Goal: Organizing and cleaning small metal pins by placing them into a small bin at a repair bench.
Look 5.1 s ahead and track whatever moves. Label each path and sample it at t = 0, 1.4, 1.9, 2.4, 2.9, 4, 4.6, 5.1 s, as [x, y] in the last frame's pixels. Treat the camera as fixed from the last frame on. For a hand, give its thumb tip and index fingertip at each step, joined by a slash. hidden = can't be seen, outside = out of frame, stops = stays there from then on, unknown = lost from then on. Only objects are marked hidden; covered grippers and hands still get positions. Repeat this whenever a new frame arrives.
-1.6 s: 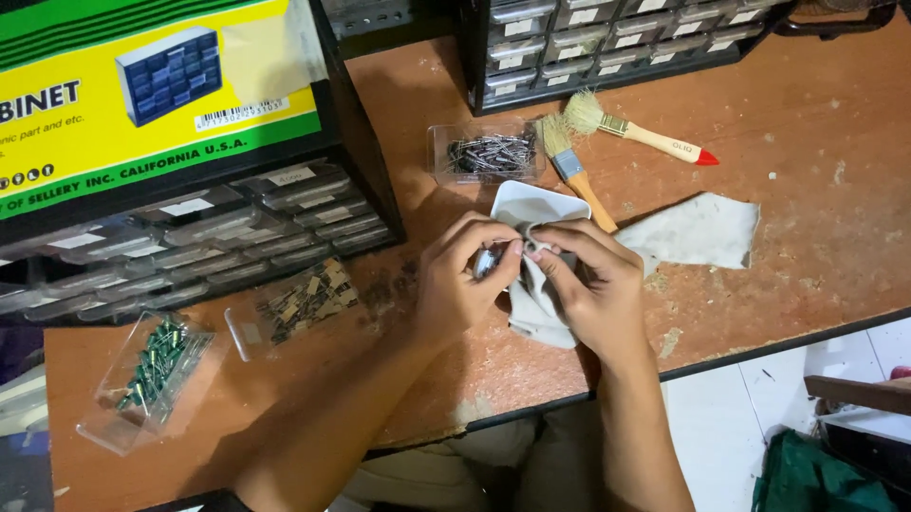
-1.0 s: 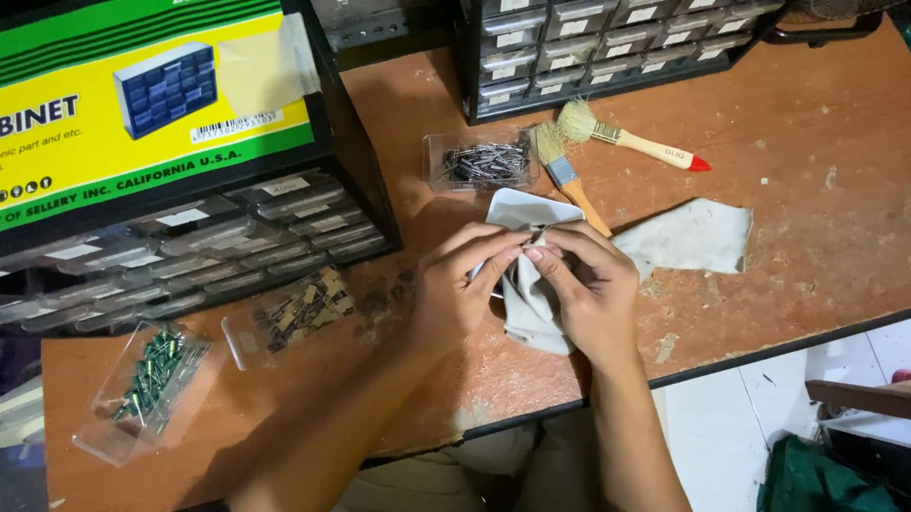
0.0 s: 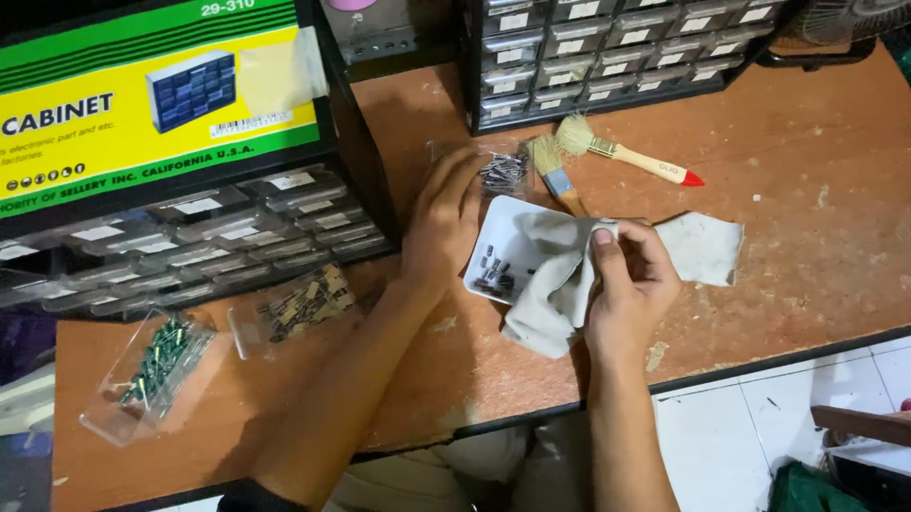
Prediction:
grey-white wiping cloth: [552, 289] [541, 290] [527, 301] [531, 294] [525, 290] [527, 295] stops
few small dark capacitors: hidden [497, 223] [510, 257] [518, 254] [501, 246] [520, 242] [517, 252] [518, 252]
left hand: [474, 175]/[489, 161] [512, 236]/[512, 216] [513, 262]/[498, 235] [509, 253]/[500, 241] [505, 246]/[500, 234] [499, 244]/[507, 242] [502, 250]/[506, 249] [502, 251]/[509, 249]
right hand: [600, 230]/[602, 230] [567, 238]/[571, 229] [509, 270]/[509, 242] [535, 254]/[537, 240] [521, 247]/[538, 231] [531, 250]/[537, 239] [514, 257]/[520, 245] [518, 255]/[520, 246]

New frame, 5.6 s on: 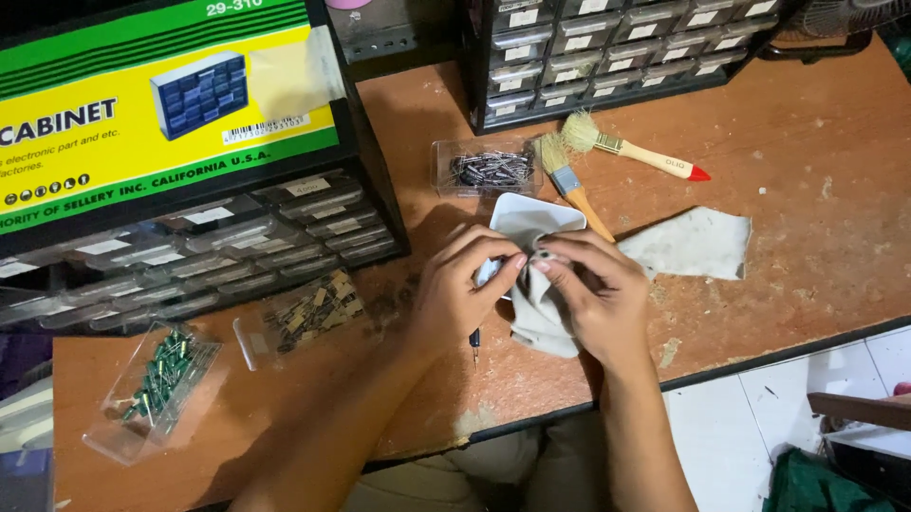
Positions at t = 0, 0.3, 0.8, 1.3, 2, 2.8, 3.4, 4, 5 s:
grey-white wiping cloth: [541, 303] [540, 303] [537, 302] [535, 301] [565, 279] [569, 280] [578, 277] [549, 290] [555, 281]
small white plastic tray: [531, 239] [531, 239] [531, 239] [531, 239] [531, 239] [531, 239] [526, 258] [524, 249] [519, 249]
small bunch of dark capacitors: hidden hidden hidden hidden hidden hidden hidden [503, 248] [482, 221]
left hand: [520, 254]/[520, 254] [518, 252]/[517, 253] [523, 255]/[532, 247] [521, 253]/[534, 248] [499, 212]/[499, 209] [521, 257]/[516, 249] [511, 221]/[504, 231] [524, 251]/[526, 242] [474, 219]/[487, 217]
right hand: [536, 258]/[538, 248] [533, 258]/[533, 248] [534, 254]/[530, 251] [538, 249]/[530, 250] [621, 230]/[616, 227] [627, 231]/[626, 230] [644, 231]/[646, 228] [549, 247]/[563, 219] [568, 233]/[574, 225]

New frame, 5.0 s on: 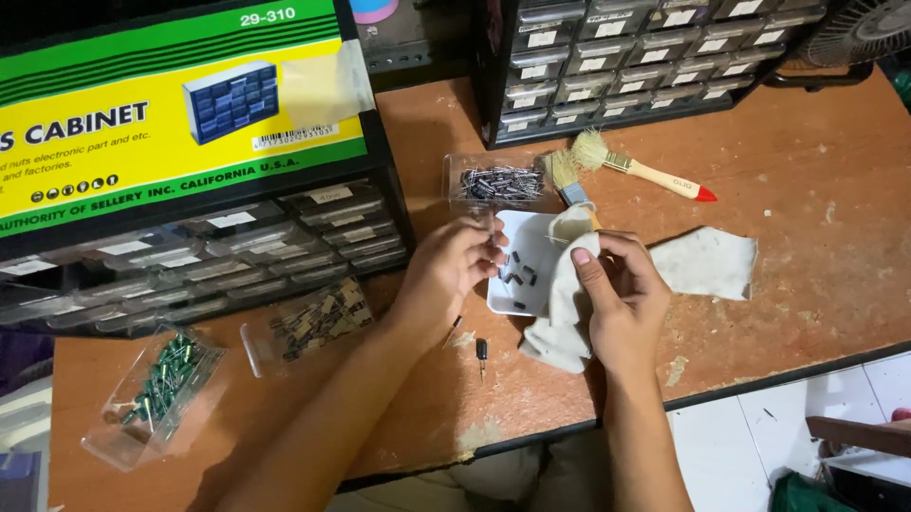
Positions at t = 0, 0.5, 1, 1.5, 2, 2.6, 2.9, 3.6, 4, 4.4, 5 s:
grey-white wiping cloth: [564, 296] [561, 301] [552, 307] [556, 299] [555, 308] [545, 314] [549, 310] [572, 290] [585, 284] [572, 298] [555, 313]
small bunch of dark capacitors: [492, 235] [492, 238] [530, 269] [537, 264] [539, 271] [539, 276] [541, 275] [533, 252] [528, 239] [524, 227] [537, 271]
left hand: [485, 232]/[498, 230] [484, 226]/[508, 227] [540, 271]/[541, 267] [535, 273]/[535, 273] [536, 279]/[537, 279] [528, 281]/[531, 273] [537, 282]/[542, 267] [517, 249]/[515, 240] [517, 186]/[506, 171] [521, 241]/[551, 207] [532, 279]/[539, 285]
right hand: [578, 249]/[583, 241] [571, 253]/[572, 247] [546, 270]/[548, 261] [558, 264]/[554, 261] [554, 270]/[555, 269] [537, 274]/[539, 274] [548, 279]/[555, 272] [609, 252]/[621, 245] [629, 248]/[642, 242] [593, 253]/[606, 241] [540, 278]/[549, 265]

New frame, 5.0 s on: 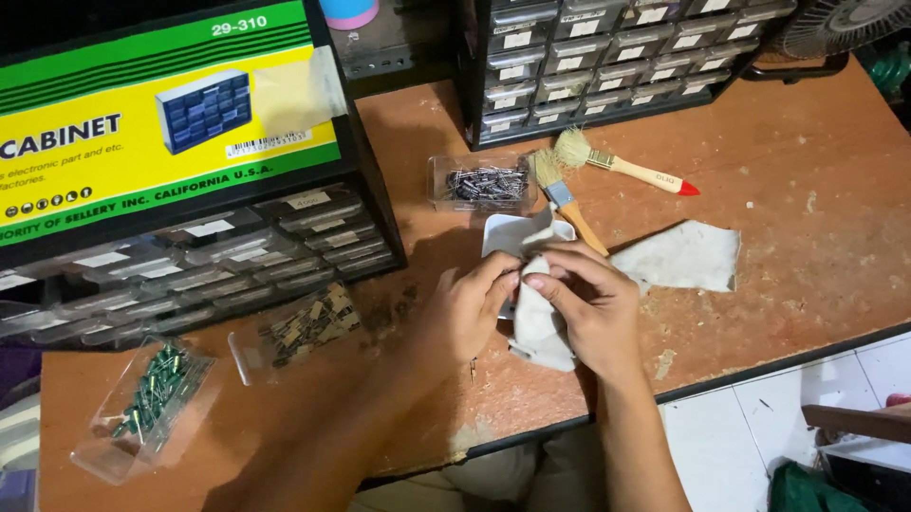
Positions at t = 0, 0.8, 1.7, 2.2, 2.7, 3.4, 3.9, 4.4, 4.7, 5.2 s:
small bunch of dark capacitors: [521, 269] [534, 264] [539, 268] [545, 261] [534, 260] [529, 274] [531, 268] [526, 266] [532, 270] [531, 277]
left hand: [517, 277]/[524, 283] [523, 270]/[528, 269] [531, 270]/[526, 261] [527, 265]/[527, 254] [522, 276]/[520, 257] [524, 273]/[522, 268] [535, 268]/[531, 260] [533, 269]/[531, 261] [525, 273]/[528, 267] [535, 270]/[536, 268]
right hand: [524, 275]/[533, 263] [540, 267]/[549, 255] [541, 270]/[551, 259] [559, 260]/[569, 251] [554, 270]/[567, 258] [542, 287]/[556, 265] [538, 278]/[544, 268] [536, 280]/[551, 261] [524, 279]/[531, 269] [539, 297]/[548, 280]

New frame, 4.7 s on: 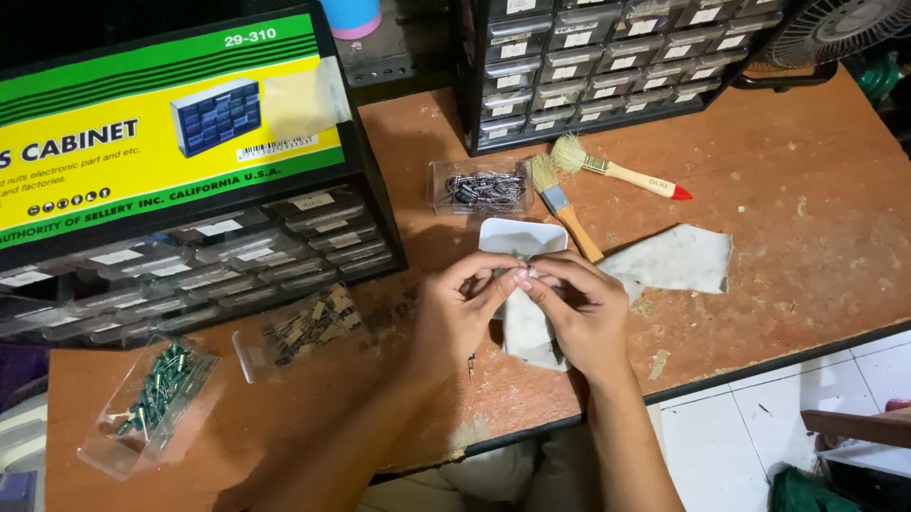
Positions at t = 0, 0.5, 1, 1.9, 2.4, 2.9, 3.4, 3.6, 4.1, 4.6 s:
grey-white wiping cloth: [530, 321] [541, 324] [540, 319] [530, 322] [531, 319] [538, 308] [543, 309] [541, 308] [549, 300] [534, 318]
left hand: [521, 272]/[524, 266] [530, 270]/[532, 268] [520, 262]/[522, 262] [534, 277]/[535, 268] [527, 267]/[532, 254] [521, 264]/[526, 253] [531, 280]/[538, 276] [531, 287]/[534, 281] [511, 282]/[504, 288] [512, 263]/[509, 266]
right hand: [521, 278]/[527, 269] [535, 296]/[544, 280] [545, 281]/[548, 269] [520, 283]/[519, 269] [533, 273]/[529, 273] [551, 261]/[548, 262] [544, 269]/[538, 271] [547, 268]/[543, 269] [565, 257]/[564, 251] [519, 271]/[523, 265]

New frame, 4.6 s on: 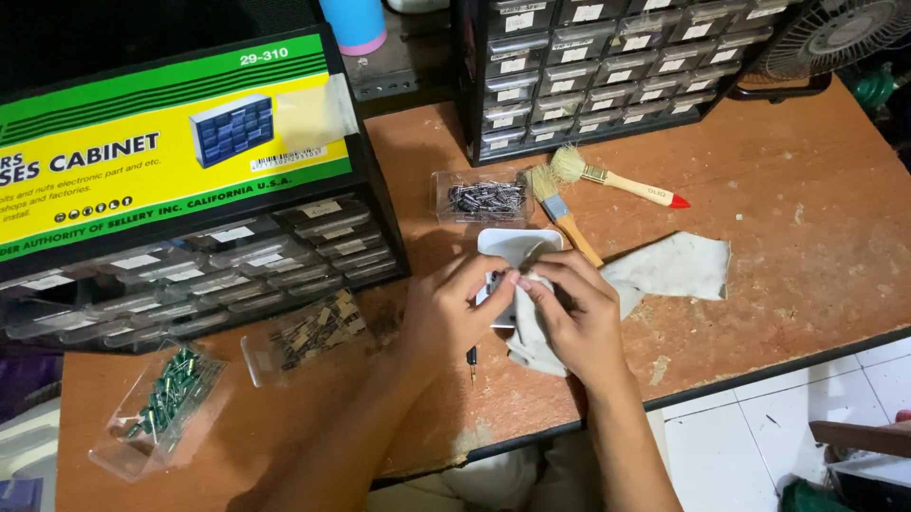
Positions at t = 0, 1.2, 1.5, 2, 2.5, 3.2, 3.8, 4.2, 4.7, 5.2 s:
grey-white wiping cloth: [534, 324] [539, 320] [545, 312] [553, 313] [541, 316] [540, 325] [536, 323] [543, 317] stops
left hand: [512, 270]/[509, 273] [522, 280]/[520, 269] [504, 256]/[505, 250] [481, 212]/[479, 184] [524, 268]/[501, 232] [530, 277]/[525, 254] [522, 263]/[523, 258] [525, 270]/[527, 270] [528, 277]/[527, 269] [525, 278]/[535, 273]
right hand: [519, 278]/[523, 272] [544, 277]/[542, 264] [562, 259]/[561, 250] [579, 254]/[582, 245] [547, 269]/[571, 251] [548, 280]/[559, 272] [540, 275]/[548, 268] [553, 263]/[558, 253] [541, 267]/[549, 256] [553, 262]/[559, 250]

